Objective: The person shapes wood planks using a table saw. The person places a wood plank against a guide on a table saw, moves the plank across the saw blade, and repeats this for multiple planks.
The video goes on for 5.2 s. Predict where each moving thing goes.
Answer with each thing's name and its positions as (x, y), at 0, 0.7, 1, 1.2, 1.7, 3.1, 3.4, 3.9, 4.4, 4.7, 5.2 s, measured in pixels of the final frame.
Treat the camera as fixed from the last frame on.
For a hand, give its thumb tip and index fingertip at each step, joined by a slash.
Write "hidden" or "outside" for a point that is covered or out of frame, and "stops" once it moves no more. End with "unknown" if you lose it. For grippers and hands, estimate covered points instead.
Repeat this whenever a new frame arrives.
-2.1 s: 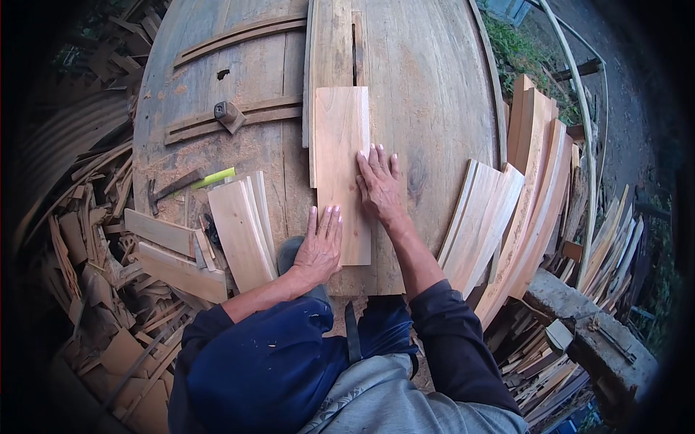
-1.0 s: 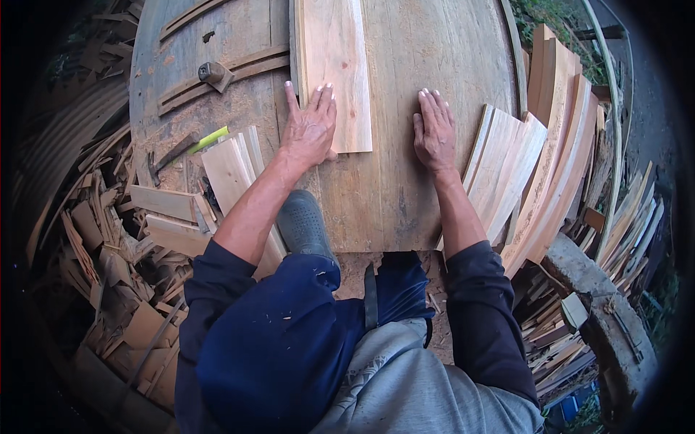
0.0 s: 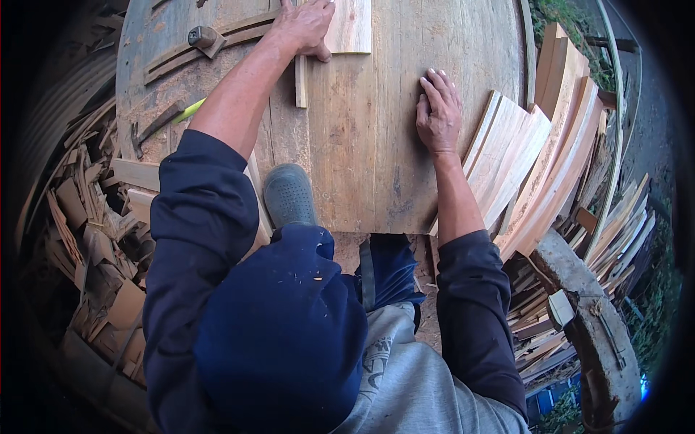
pinkish wood plank with a knot: (347, 20) (351, 2) outside outside outside outside outside outside outside outside outside
left hand: (327, 60)/(327, 6) (330, 26)/outside (329, 17)/outside (325, 12)/outside (329, 5)/outside outside outside unknown
right hand: (426, 97)/(424, 79) (431, 102)/(427, 84) (433, 103)/(429, 86) (432, 103)/(428, 87) (434, 108)/(429, 90) (433, 114)/(428, 95) (430, 116)/(427, 97) (430, 117)/(426, 98) (429, 119)/(425, 99) (426, 121)/(425, 99) (418, 124)/(419, 102)

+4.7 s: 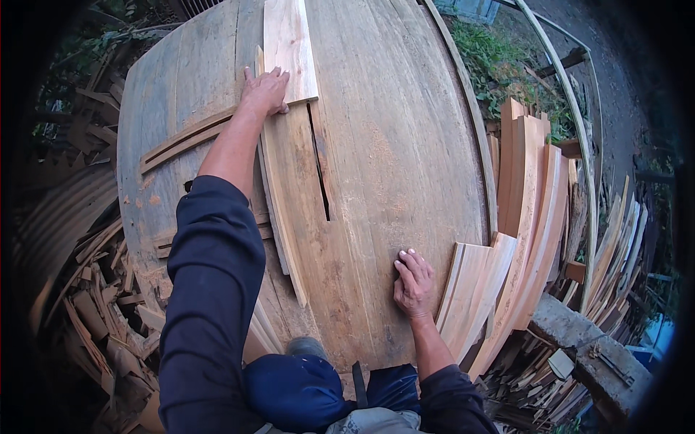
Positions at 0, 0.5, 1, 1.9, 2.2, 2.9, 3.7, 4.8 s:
pinkish wood plank with a knot: (290, 46) (283, 42) (286, 7) (422, 286) (418, 255) (429, 237) (374, 376) (424, 254)
yellowish wood plank with a small hole: (151, 318) (151, 318) (151, 318) (151, 318) (151, 318) (207, 350) (241, 364) (349, 343)
left hand: (281, 111)/(284, 75) (309, 54)/(266, 37) outside (425, 336)/(388, 286) (291, 334)/(270, 317) (220, 349)/(224, 350) (239, 396)/(217, 367) (342, 324)/(339, 307)
right hand: (403, 278)/(398, 263) (397, 283)/(394, 267) (398, 282)/(395, 266) (430, 316)/(444, 281) (439, 266)/(449, 246) (430, 251)/(443, 233) (285, 350)/(259, 364) (388, 294)/(396, 270)

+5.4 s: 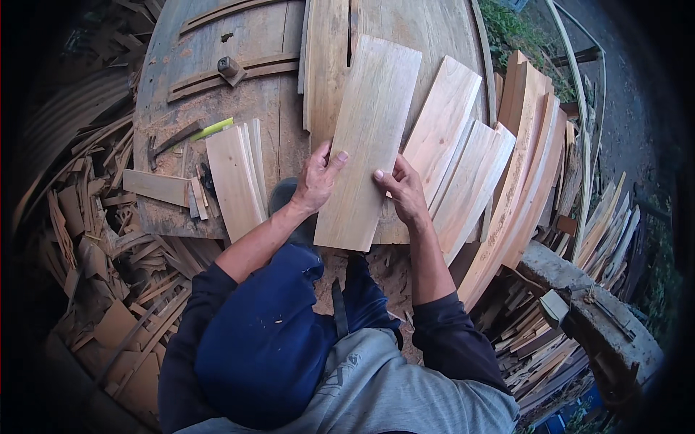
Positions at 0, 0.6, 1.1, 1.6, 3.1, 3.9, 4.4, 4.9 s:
yellowish wood plank with a small hole: (367, 141) (445, 174) (386, 226) (367, 226) (418, 234) (412, 233) (396, 217) (355, 174)
left hand: (346, 154)/(350, 144) (373, 182)/(380, 161) (351, 193)/(357, 188) (335, 190)/(331, 175) (343, 227)/(359, 229) (341, 225)/(356, 225) (336, 215)/(350, 214) (332, 210)/(335, 197)
right hand: (381, 169)/(380, 153) (404, 181)/(402, 160) (385, 194)/(395, 179) (374, 199)/(386, 188) (429, 207)/(385, 198) (421, 203)/(378, 201) (397, 179)/(369, 179) (374, 162)/(382, 153)

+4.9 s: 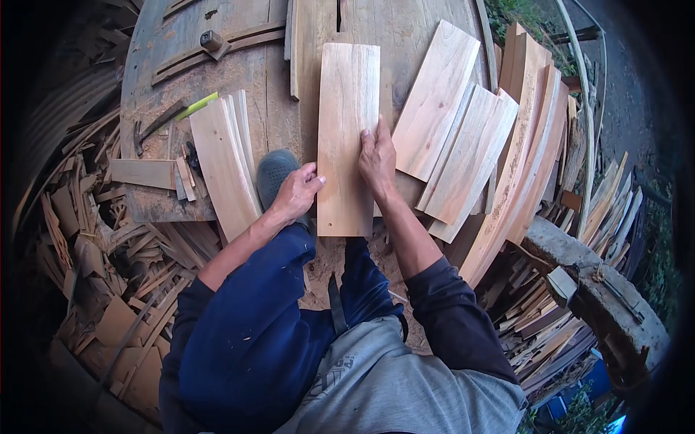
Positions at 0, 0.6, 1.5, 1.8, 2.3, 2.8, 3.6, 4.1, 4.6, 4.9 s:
yellowish wood plank with a small hole: (347, 139) (344, 120) (327, 93) (327, 78) (326, 66) (327, 65) (326, 54) (326, 38) (326, 19) (330, 15)
left hand: (324, 181)/(328, 167) (341, 201)/(336, 154) (319, 169)/(320, 133) (317, 161)/(316, 115) (315, 154)/(315, 102) (316, 151)/(315, 100) (315, 136)/(314, 88) (312, 115)/(314, 66) (308, 94)/(312, 45) (308, 86)/(313, 37)
right hand: (369, 128)/(376, 119) (359, 116)/(375, 100) (342, 123)/(344, 98) (341, 103)/(342, 80) (339, 92)/(342, 69) (346, 104)/(359, 72) (352, 132)/(352, 99) (347, 114)/(350, 78) (396, 78)/(404, 56) (405, 83)/(423, 62)

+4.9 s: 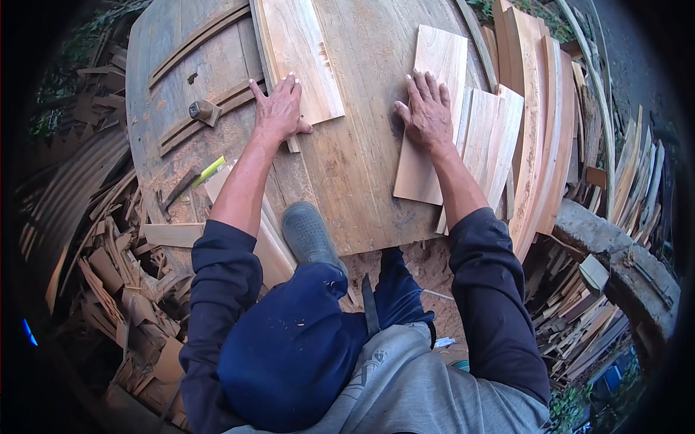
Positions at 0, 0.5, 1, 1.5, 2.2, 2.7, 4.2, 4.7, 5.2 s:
yellowish wood plank with a small hole: (302, 54) (294, 46) (291, 30) (288, 12) outside outside outside (97, 55) (96, 186)
left hand: (304, 131)/(294, 81) (299, 118)/(289, 70) (293, 95)/(284, 53) (288, 75)/(281, 36) (281, 53)/(275, 18) (280, 39)/(274, 7) outside (69, 100)/(113, 24) (89, 244)/(108, 134)
right hand: (398, 103)/(410, 75) (401, 101)/(413, 77) (403, 103)/(413, 79) (406, 108)/(416, 82) (408, 111)/(418, 86) (411, 115)/(420, 89) (407, 126)/(417, 99) (411, 111)/(418, 82) (410, 101)/(419, 76)

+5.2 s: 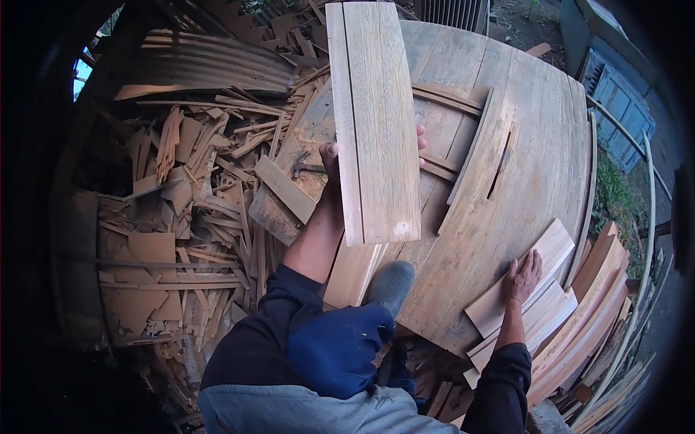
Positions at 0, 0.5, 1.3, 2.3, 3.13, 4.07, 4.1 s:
yellowish wood plank with a small hole: (375, 125) (375, 123) (494, 251) (488, 302) (468, 291) (506, 287) (521, 294)
left hand: (335, 142)/(404, 110) (331, 180)/(406, 133) (462, 308)/(477, 248) (463, 286)/(464, 276) (456, 258)/(454, 249) (498, 292)/(508, 276) (498, 299)/(509, 282)
right hand: (518, 263)/(535, 252) (520, 264)/(536, 252) (456, 312)/(483, 290) (492, 324)/(502, 316) (465, 318)/(480, 311) (495, 328)/(511, 320) (501, 330)/(521, 327)

